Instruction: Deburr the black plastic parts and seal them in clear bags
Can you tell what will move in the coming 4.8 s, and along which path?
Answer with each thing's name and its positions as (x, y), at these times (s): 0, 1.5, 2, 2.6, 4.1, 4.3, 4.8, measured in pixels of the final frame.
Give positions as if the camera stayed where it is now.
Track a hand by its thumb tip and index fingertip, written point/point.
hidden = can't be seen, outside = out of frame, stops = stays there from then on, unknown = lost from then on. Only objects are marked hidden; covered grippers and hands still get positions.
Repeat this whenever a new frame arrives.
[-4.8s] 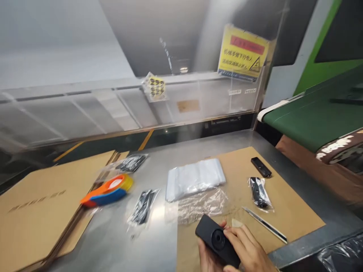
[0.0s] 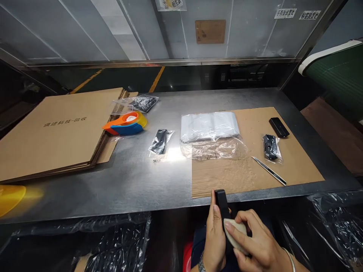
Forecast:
black plastic housing: (223, 214) (231, 223) (222, 224) (229, 207) (235, 230) (235, 232) (220, 212)
beige wedge sponge: (237, 235) (248, 228) (245, 180) (249, 175) stops
left hand: (216, 206)/(214, 192) (245, 237)/(241, 219) (213, 229)/(230, 195) (234, 217)/(222, 190) (224, 214)/(249, 246) (224, 211)/(248, 243) (209, 200)/(228, 198)
right hand: (243, 242)/(226, 223) (253, 238)/(238, 211) (244, 183)/(242, 171) (234, 212)/(233, 185) (244, 214)/(241, 200) (243, 211)/(243, 200) (242, 201)/(246, 207)

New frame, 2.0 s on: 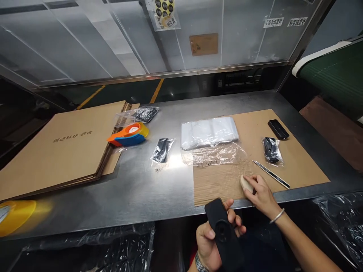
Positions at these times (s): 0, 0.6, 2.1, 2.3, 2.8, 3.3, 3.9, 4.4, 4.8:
black plastic housing: (223, 233) (230, 214) (238, 238) (238, 241) (222, 220) (207, 215) (192, 212) (192, 215) (193, 216)
metal utility knife: (272, 175) (272, 175) (272, 175) (272, 175) (272, 175) (265, 169) (244, 246) (232, 247) (232, 246)
left hand: (215, 238)/(231, 202) (236, 225)/(223, 197) (226, 222)/(252, 256) (225, 219)/(251, 252) (210, 208)/(229, 204) (196, 204)/(214, 198) (175, 216)/(195, 195) (175, 222)/(195, 197) (177, 226)/(195, 199)
right hand: (246, 188)/(243, 176) (235, 220)/(233, 192) (246, 221)/(242, 206) (244, 219)/(244, 206) (243, 208)/(248, 213) (264, 173)/(264, 169) (237, 240)/(243, 249) (225, 246)/(237, 264) (226, 246)/(241, 262)

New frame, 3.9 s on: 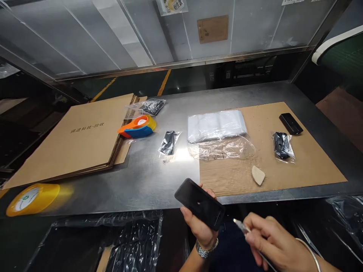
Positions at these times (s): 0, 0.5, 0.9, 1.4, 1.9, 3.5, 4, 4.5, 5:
black plastic housing: (200, 204) (200, 207) (200, 207) (196, 212) (188, 221) (186, 220) (194, 211) (197, 211) (202, 207)
metal utility knife: (252, 241) (239, 241) (240, 240) (239, 243) (233, 235) (231, 228) (234, 229) (237, 228) (241, 224)
left hand: (182, 207)/(202, 187) (183, 213)/(203, 190) (185, 216)/(203, 191) (183, 227)/(198, 195) (172, 243)/(187, 201) (165, 241)/(185, 200) (174, 216)/(196, 193) (179, 215)/(199, 194) (185, 201)/(206, 188)
right hand: (245, 234)/(250, 244) (232, 239)/(244, 257) (233, 239)/(249, 256) (229, 242)/(239, 257) (241, 242)/(229, 229) (242, 233)/(228, 216) (239, 235)/(229, 216) (243, 230)/(232, 215) (244, 226)/(243, 228)

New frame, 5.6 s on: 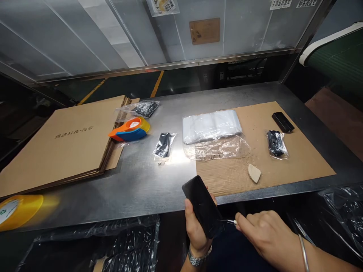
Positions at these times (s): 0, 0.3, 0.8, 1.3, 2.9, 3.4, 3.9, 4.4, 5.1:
black plastic housing: (202, 206) (202, 208) (221, 209) (233, 215) (235, 230) (229, 218) (222, 209) (240, 203) (222, 210)
metal utility knife: (238, 224) (238, 231) (243, 221) (233, 232) (260, 205) (250, 220) (251, 201) (252, 184) (247, 206)
left hand: (186, 199)/(206, 188) (186, 205)/(207, 190) (211, 193)/(231, 196) (224, 200)/(241, 207) (224, 209)/(243, 215) (217, 200)/(237, 206) (210, 193)/(231, 193) (236, 205)/(237, 193) (226, 212)/(219, 197)
right hand: (242, 225)/(238, 225) (234, 228)/(241, 248) (236, 230)/(243, 234) (229, 242)/(240, 238) (243, 192)/(242, 200) (239, 239)/(233, 204) unknown

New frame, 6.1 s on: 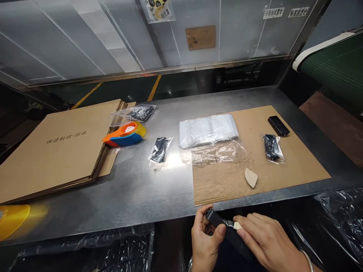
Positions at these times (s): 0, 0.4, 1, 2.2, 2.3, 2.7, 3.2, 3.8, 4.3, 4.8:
black plastic housing: (219, 223) (220, 226) (220, 225) (220, 179) (222, 178) (228, 183) (221, 183) stops
metal utility knife: (238, 226) (241, 215) (238, 226) (259, 166) stops
small clear plastic bag: hidden hidden hidden hidden hidden hidden (214, 138) (216, 146) (224, 166) (211, 168)
left hand: (224, 223)/(212, 208) (225, 228)/(214, 209) (228, 230)/(216, 211) (234, 194)/(241, 186) (238, 197)/(244, 188) (220, 185)/(228, 169) (222, 146)/(223, 138) (220, 144)/(221, 143) (228, 167)/(227, 167) (205, 162)/(204, 162)
right hand: (241, 231)/(234, 224) (243, 219)/(237, 218) (242, 232)/(233, 220) (245, 164)/(243, 167) (232, 163)/(231, 166) (216, 141)/(215, 135) (217, 137)/(218, 134) (219, 141)/(220, 145) (224, 155)/(226, 160) (239, 178)/(222, 174)

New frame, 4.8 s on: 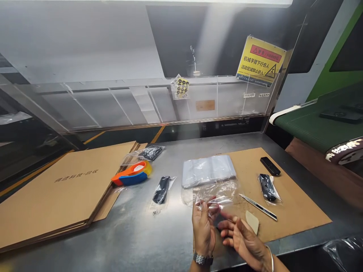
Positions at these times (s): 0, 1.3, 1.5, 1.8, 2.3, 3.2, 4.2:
black plastic housing: (220, 224) (220, 224) (220, 224) (220, 224) (220, 224) (224, 259) (211, 237)
small clear plastic bag: (212, 207) (234, 224) (229, 230) (229, 234) (210, 234) (203, 223) (207, 231)
left hand: (207, 201)/(205, 202) (235, 243)/(242, 240) (228, 235)/(229, 234) (229, 232)/(228, 237) (212, 235)/(205, 222) (198, 235)/(200, 231) (213, 253)/(217, 243)
right hand: (237, 216)/(222, 214) (230, 209)/(230, 217) (225, 219)/(228, 224) (222, 226)/(226, 230) (218, 226)/(212, 230) (232, 252)/(237, 264) (224, 242)/(219, 227)

